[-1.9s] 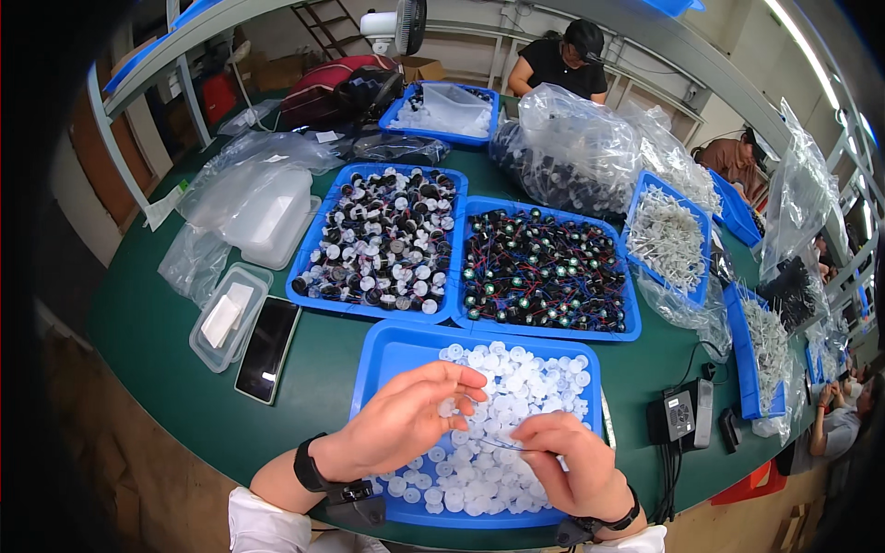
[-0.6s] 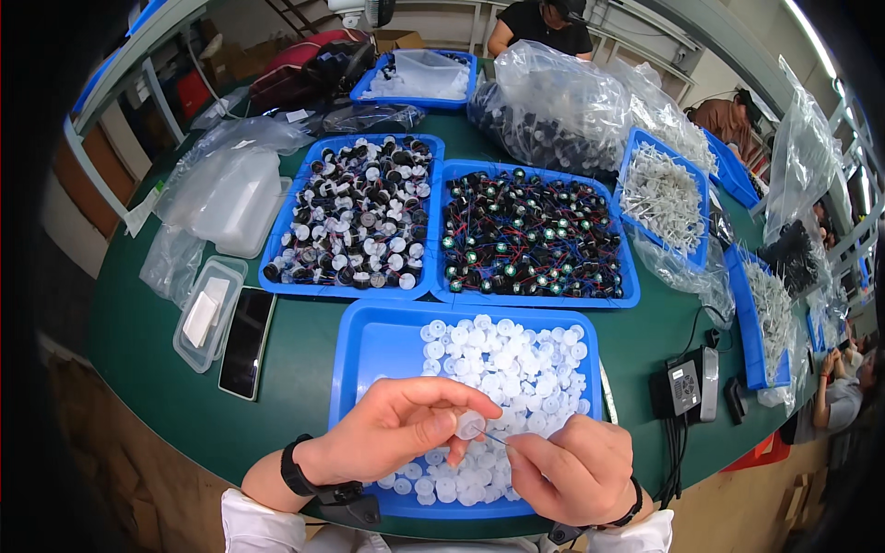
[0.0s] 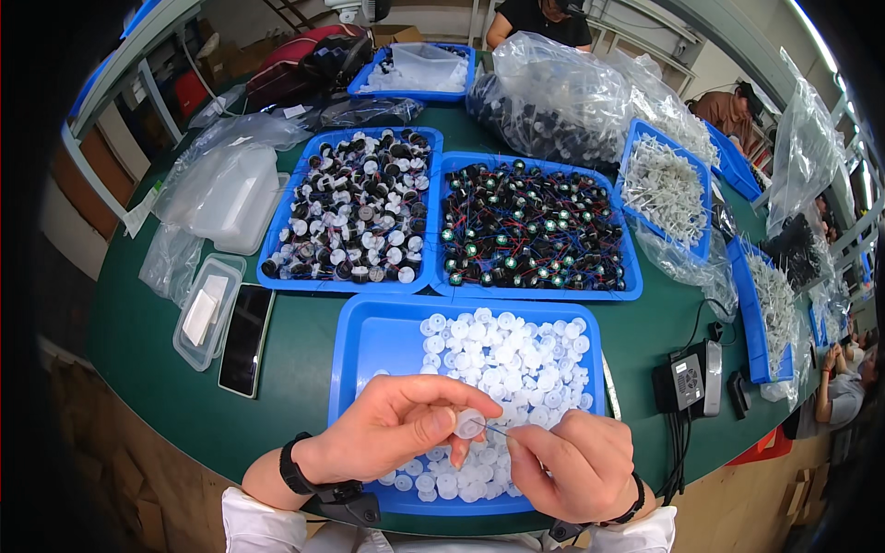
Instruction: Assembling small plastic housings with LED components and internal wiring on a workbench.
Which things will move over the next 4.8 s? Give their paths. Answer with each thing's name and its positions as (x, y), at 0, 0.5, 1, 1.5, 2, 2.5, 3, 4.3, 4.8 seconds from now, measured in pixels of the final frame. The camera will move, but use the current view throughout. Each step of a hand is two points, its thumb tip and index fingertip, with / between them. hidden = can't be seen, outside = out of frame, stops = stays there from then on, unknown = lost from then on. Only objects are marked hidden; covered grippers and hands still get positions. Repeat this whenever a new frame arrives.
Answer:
white translucent plastic cap: (469, 423) (475, 429) (476, 430) (476, 430) (476, 432) (483, 436) (480, 422) stops
black LED component with wires: hidden hidden hidden hidden hidden hidden (536, 455) (521, 447) (513, 440)
left hand: (450, 415)/(485, 410) (459, 422)/(482, 412) (459, 420)/(483, 414) (458, 414)/(486, 418) (457, 409)/(490, 422) (465, 428)/(486, 418) (464, 429)/(477, 406) (460, 419)/(484, 409) (469, 442)/(485, 400)
right hand: (522, 442)/(523, 430) (522, 447)/(519, 431) (522, 449)/(519, 431) (519, 447)/(519, 430) (520, 446)/(519, 431) (517, 450)/(517, 431) (510, 441)/(515, 422) (505, 435)/(517, 420) (503, 443)/(512, 425)

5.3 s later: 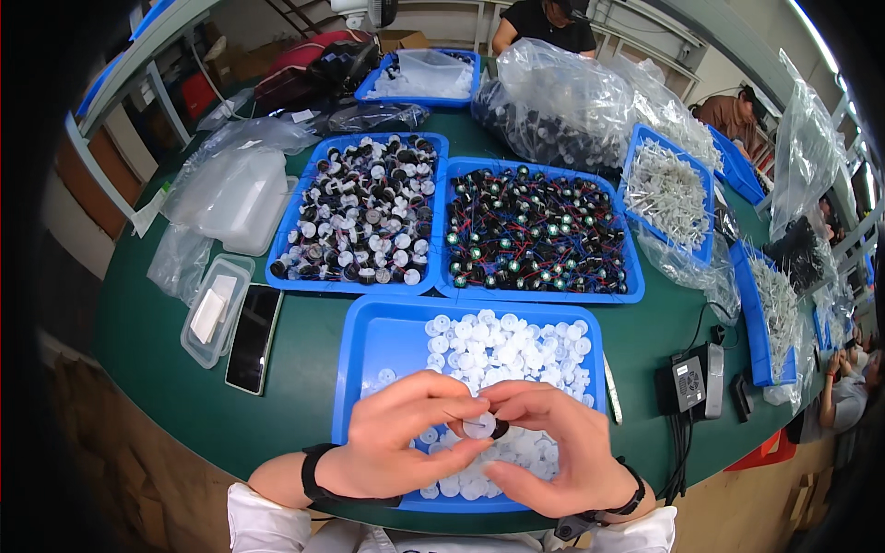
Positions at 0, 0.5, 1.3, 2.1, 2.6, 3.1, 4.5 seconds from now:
white translucent plastic cap: (478, 424) (485, 430) (496, 438) (498, 464) (502, 463) (492, 479) (504, 479)
black LED component with wires: (499, 427) (491, 431) (477, 438) (482, 456) (485, 458) (481, 466) (500, 469)
left hand: (481, 444)/(485, 406) (483, 432)/(481, 415) (467, 452)/(486, 419) (475, 468)/(491, 428) (484, 476)/(492, 438) (466, 484)/(490, 439) (476, 480)/(486, 432)
right hand: (490, 453)/(506, 411) (500, 421)/(509, 414) (500, 441)/(506, 422) (509, 461)/(512, 449) (516, 461)/(516, 453) (484, 495)/(496, 459) (482, 484)/(485, 452)

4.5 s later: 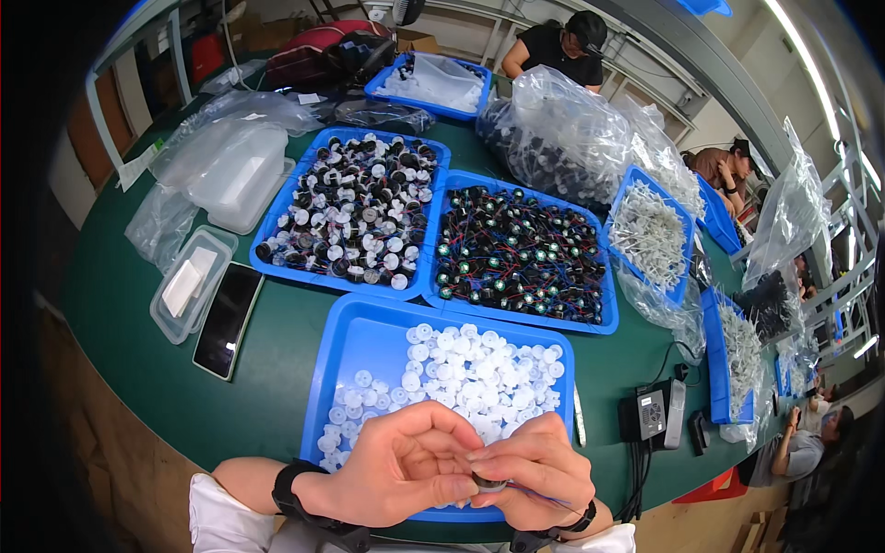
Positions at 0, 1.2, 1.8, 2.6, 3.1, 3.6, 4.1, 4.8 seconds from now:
white translucent plastic cap: (491, 488) (539, 493) (492, 494) (484, 491) (478, 400) hidden hidden hidden
black LED component with wires: (488, 478) (535, 485) (489, 480) (483, 483) (476, 393) hidden hidden hidden
left hand: (464, 488)/(476, 442) (480, 525)/(491, 454) (475, 490)/(482, 428) (464, 480)/(489, 434) (411, 447)/(422, 412) (335, 416)/(349, 404) (366, 409)/(373, 396) (466, 437)/(463, 444)
right hand: (467, 492)/(476, 461) (519, 491)/(522, 468) (462, 507)/(478, 460) (470, 495)/(486, 457) (464, 409)/(467, 382) (476, 266)/(473, 258) (453, 282)/(460, 268) (509, 447)/(512, 395)

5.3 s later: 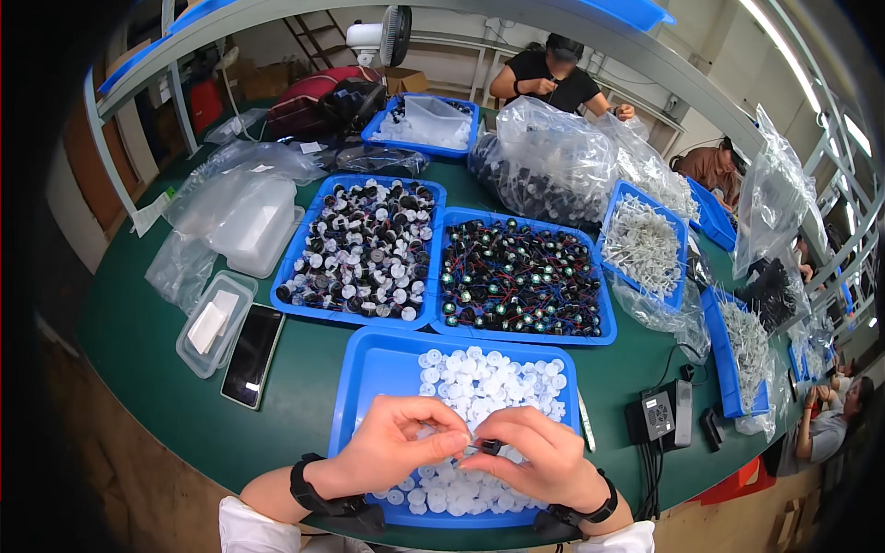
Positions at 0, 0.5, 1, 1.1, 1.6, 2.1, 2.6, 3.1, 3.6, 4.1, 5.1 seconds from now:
white translucent plastic cap: hidden hidden (456, 410) (460, 422) (456, 412) (466, 423) (467, 432) (467, 431) (469, 433) (470, 436) (466, 423)
black LED component with wires: (489, 447) (514, 448) (544, 449) (542, 450) (536, 452) (535, 453) (534, 453) hidden hidden hidden hidden
left hand: (464, 439)/(467, 438) (456, 437)/(455, 435) (461, 418)/(473, 394) (459, 428)/(470, 400) (452, 409)/(465, 401) (461, 429)/(465, 404) (460, 441)/(468, 417) (457, 443)/(471, 416) (461, 441)/(472, 418) (464, 443)/(472, 421) (457, 430)/(464, 412)
right hand: (470, 463)/(482, 432) (481, 441)/(479, 425) (517, 437)/(521, 424) (518, 445)/(519, 434) (506, 448)/(507, 437) (502, 452)/(505, 445) (500, 454)/(503, 448) (503, 449)/(508, 441) (500, 452)/(506, 445) (500, 454)/(504, 447) (503, 442)/(507, 424)

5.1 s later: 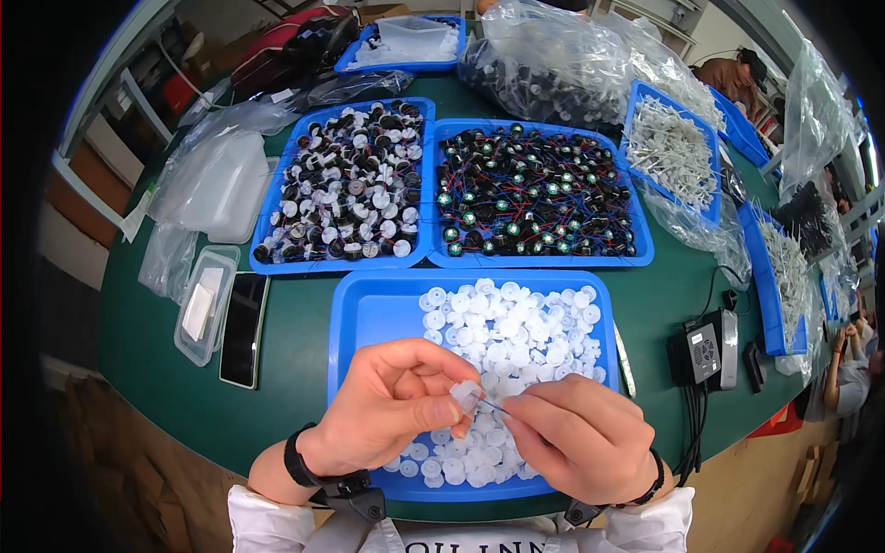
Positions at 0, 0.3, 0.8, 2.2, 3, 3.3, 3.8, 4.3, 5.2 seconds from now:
white translucent plastic cap: (466, 395) (472, 402) (463, 405) (471, 417) (482, 395) (473, 404) (479, 403) stops
black LED component with wires: hidden (548, 439) (540, 435) (523, 435) (520, 407) (493, 400) (483, 405) (474, 410) (472, 392)
left hand: (452, 408)/(465, 377) (457, 411)/(478, 376) (444, 424)/(470, 376) (460, 444)/(464, 397) (475, 419)/(473, 376) (471, 423)/(468, 382) (473, 418)/(471, 394) (486, 424)/(474, 376) (464, 402)/(491, 373)
right hand: (518, 414)/(520, 395) (509, 421)/(511, 405) (506, 418)/(513, 403) (498, 422)/(502, 412) (498, 406)/(497, 388) (497, 425)/(501, 376) (488, 403)/(494, 390) (508, 386)/(506, 375) (510, 400)/(506, 389)

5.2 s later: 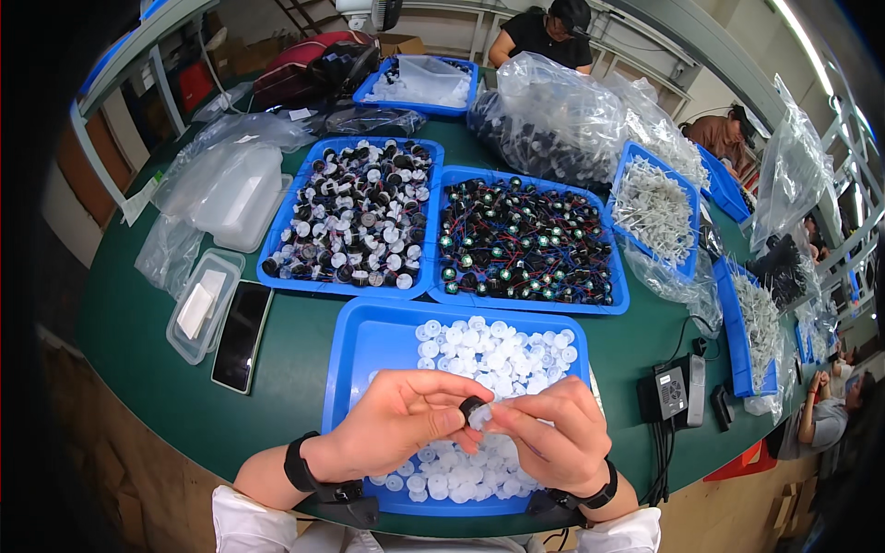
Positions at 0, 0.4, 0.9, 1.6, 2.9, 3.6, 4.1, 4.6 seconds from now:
white translucent plastic cap: (480, 416) (482, 423) (492, 437) (487, 458) (522, 474) (502, 473) (540, 481) (492, 485)
black LED component with wires: (470, 409) (471, 415) (481, 431) (483, 449) (518, 466) (500, 465) (536, 475) (490, 475)
left hand: (463, 418)/(486, 395) (459, 425)/(485, 394) (469, 447)/(488, 403) (470, 462)/(488, 385) (475, 479)/(482, 424) (478, 469)/(486, 414) (481, 484)/(497, 429) (474, 478)/(498, 415)
right hand: (502, 419)/(502, 407) (495, 424)/(499, 408) (525, 433)/(511, 422) (480, 467)/(471, 430) (506, 479)/(503, 448) (475, 489)/(485, 449) (545, 485)/(525, 459) (476, 498)/(484, 447)

